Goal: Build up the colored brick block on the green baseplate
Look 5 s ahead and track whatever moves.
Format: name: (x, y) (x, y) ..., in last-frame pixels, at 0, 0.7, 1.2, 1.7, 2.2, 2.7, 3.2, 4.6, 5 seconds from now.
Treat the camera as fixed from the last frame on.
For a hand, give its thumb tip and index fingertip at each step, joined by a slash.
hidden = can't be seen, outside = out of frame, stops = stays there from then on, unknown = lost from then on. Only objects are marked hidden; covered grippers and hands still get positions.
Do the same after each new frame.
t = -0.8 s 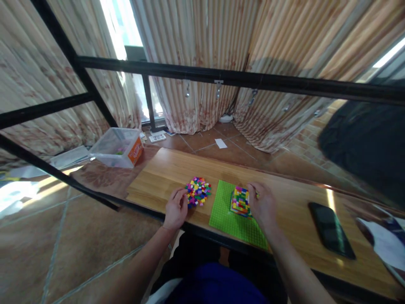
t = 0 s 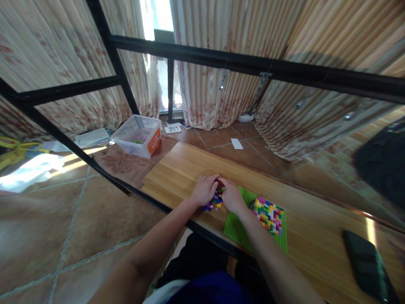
small toy brick: hidden hidden (224, 196) (273, 205) (267, 203) (271, 203) (271, 206) hidden hidden
small toy brick: hidden hidden hidden hidden hidden hidden hidden (227, 201) (237, 197)
left hand: (218, 183)/(220, 177) (208, 193)/(206, 179) (218, 216)/(210, 185) (219, 208)/(214, 186) (218, 205)/(214, 188) (217, 205)/(215, 188) (218, 205)/(215, 188) (220, 209)/(215, 188) (219, 208)/(215, 188)
right hand: (225, 192)/(214, 180) (232, 201)/(225, 194) (227, 198)/(222, 199) (275, 208)/(268, 203) (270, 206)/(266, 203) (270, 204)/(269, 201) (272, 207)/(271, 201) (232, 205)/(226, 204) (240, 199)/(234, 200)

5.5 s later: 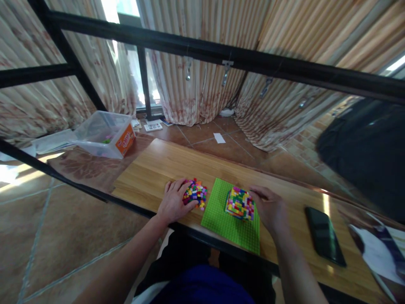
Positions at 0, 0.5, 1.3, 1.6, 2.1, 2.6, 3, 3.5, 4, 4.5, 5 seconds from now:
small toy brick: (250, 191) (239, 189) (241, 190) (241, 191) (240, 189) (239, 188) (243, 186) hidden hidden hidden hidden
left hand: (196, 202)/(193, 183) (196, 201)/(192, 183) (195, 201)/(193, 183) (195, 201)/(193, 183) (195, 200)/(193, 183) (195, 200)/(193, 184) (195, 200)/(192, 183) (194, 200)/(192, 184) (196, 202)/(192, 184) (200, 213)/(194, 184) (199, 212)/(194, 185)
right hand: (250, 192)/(246, 189) (241, 192)/(237, 188) (241, 193)/(241, 188) (241, 193)/(241, 189) (241, 188)/(237, 188) (239, 188)/(235, 189) (247, 184)/(239, 186) (242, 188)/(235, 192) (242, 187)/(236, 192) (211, 185)/(205, 182) (200, 183)/(196, 184)

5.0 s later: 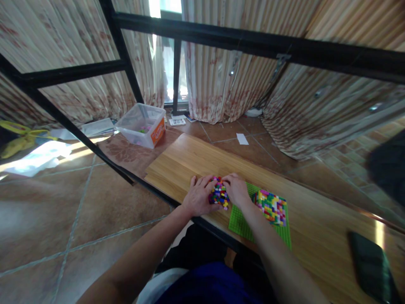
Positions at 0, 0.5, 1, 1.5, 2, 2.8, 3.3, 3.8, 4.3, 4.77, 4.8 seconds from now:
small orange brick: hidden hidden hidden (224, 188) (250, 196) (262, 191) (265, 191) (264, 190) hidden hidden hidden
left hand: (222, 209)/(220, 182) (222, 203)/(219, 182) (222, 201)/(218, 182) (220, 201)/(218, 183) (219, 201)/(219, 183) (216, 197)/(217, 182) (216, 197)/(218, 182) (216, 197)/(217, 182) (216, 197)/(218, 183) (217, 194)/(217, 183) (217, 194)/(217, 183)
right hand: (224, 182)/(220, 182) (232, 189)/(227, 185) (234, 193)/(231, 193) (224, 190)/(221, 187) (250, 197)/(247, 197) (265, 192)/(262, 191) (265, 193)/(265, 189) (263, 193)/(262, 190) (268, 193)/(267, 189) (238, 209)/(233, 208) (235, 209)/(230, 208)

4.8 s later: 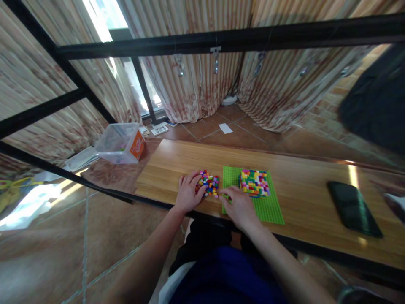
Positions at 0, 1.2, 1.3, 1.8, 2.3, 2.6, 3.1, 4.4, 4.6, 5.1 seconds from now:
small yellow brick: (216, 196) (243, 171) (244, 171) (245, 171) (244, 171) hidden hidden hidden hidden hidden
small yellow brick: hidden hidden hidden hidden hidden hidden (217, 187) (243, 171) stops
right hand: (222, 194)/(220, 196) (246, 170)/(243, 172) (248, 169)/(245, 171) (246, 170)/(246, 171) (245, 171)/(245, 170) (253, 168)/(251, 167) (220, 189)/(216, 189) (245, 169)/(243, 171) stops

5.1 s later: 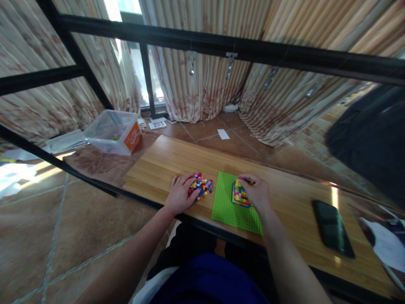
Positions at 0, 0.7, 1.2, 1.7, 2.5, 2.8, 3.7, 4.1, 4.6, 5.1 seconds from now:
small green brick: hidden hidden hidden hidden (210, 187) (210, 187) (247, 183) (241, 182) (228, 179) (226, 175)
right hand: (240, 179)/(238, 178) (241, 179)/(239, 178) (212, 194)/(207, 191) (212, 191)/(206, 188) (211, 190)/(207, 189) (211, 190)/(206, 188) (248, 185)/(243, 183) (242, 183)/(236, 184) (236, 178)/(233, 178) (231, 176)/(228, 179)

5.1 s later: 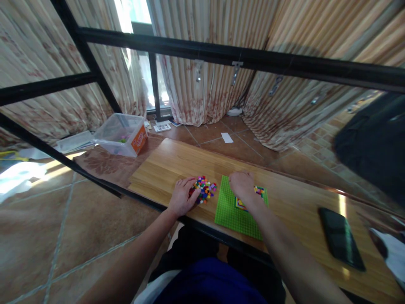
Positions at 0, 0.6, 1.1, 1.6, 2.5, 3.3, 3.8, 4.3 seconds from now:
small green brick: (230, 179) (249, 186) (244, 185) (244, 186) (243, 186) hidden hidden hidden
small toy brick: hidden hidden hidden hidden hidden hidden (213, 186) (226, 188)
right hand: (234, 180)/(231, 183) (252, 187)/(248, 188) (245, 187)/(242, 188) (246, 188)/(242, 191) (245, 191)/(239, 191) (220, 190)/(215, 192) (215, 188)/(212, 187) (227, 190)/(224, 188)

